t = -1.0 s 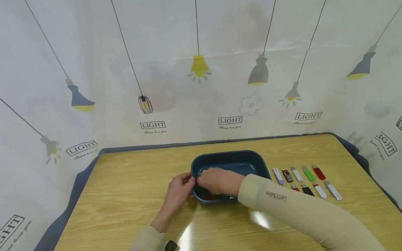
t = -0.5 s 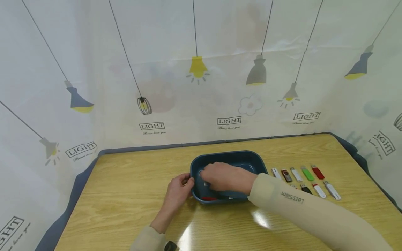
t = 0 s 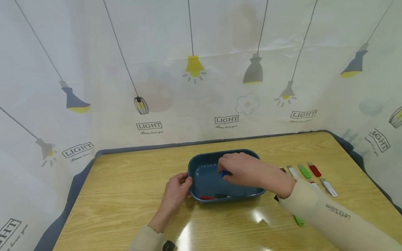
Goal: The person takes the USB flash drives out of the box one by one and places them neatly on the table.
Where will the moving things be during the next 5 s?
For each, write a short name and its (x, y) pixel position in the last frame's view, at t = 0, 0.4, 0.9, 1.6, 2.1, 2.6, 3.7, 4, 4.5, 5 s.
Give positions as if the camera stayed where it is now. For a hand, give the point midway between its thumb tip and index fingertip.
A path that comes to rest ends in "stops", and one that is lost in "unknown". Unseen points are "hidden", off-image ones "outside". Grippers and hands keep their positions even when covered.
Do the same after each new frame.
blue USB flash drive: (225, 174) (250, 171) (278, 175) (307, 185) (316, 193) (317, 203) (318, 208) (319, 210) (319, 210) hidden
right hand: (222, 174) (246, 172) (272, 175) (301, 184) (310, 193) (309, 199) (310, 204) (309, 194) (274, 174) (242, 173)

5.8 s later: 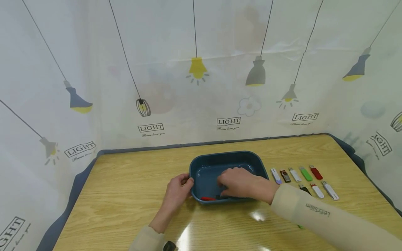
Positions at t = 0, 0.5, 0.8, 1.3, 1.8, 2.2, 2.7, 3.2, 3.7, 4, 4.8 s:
black USB flash drive: (222, 197) (222, 196) (223, 195) (223, 191) (224, 187) (224, 183) (221, 185) (221, 185) (222, 178) (230, 176) (259, 176)
right hand: (221, 189) (221, 193) (222, 190) (222, 187) (224, 179) (225, 185) (223, 182) (224, 182) (223, 179) (229, 176) (256, 177)

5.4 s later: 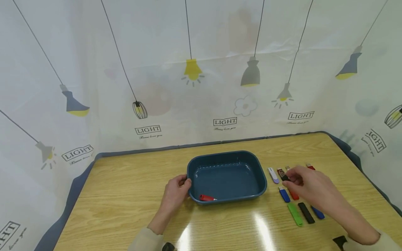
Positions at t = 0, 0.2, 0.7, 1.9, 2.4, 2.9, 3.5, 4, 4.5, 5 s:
black USB flash drive: (286, 178) (294, 180) (311, 188) (326, 204) stops
right hand: (280, 179) (289, 181) (306, 188) (321, 205) (321, 206) (306, 179) (257, 168) (228, 172) (211, 180) (206, 190)

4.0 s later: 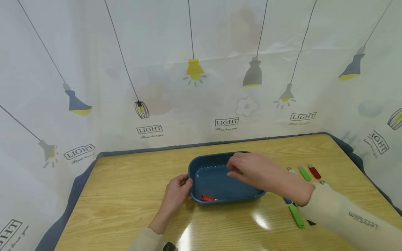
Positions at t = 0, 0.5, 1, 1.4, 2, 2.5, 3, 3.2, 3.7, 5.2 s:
red USB flash drive: (209, 198) (209, 198) (209, 198) (205, 197) (206, 196) (208, 186) (220, 174) (228, 173) (246, 172) (327, 185)
right hand: (229, 172) (212, 180) (207, 190) (206, 192) (209, 192) (211, 184) (220, 175) (229, 174) (244, 172) (320, 184)

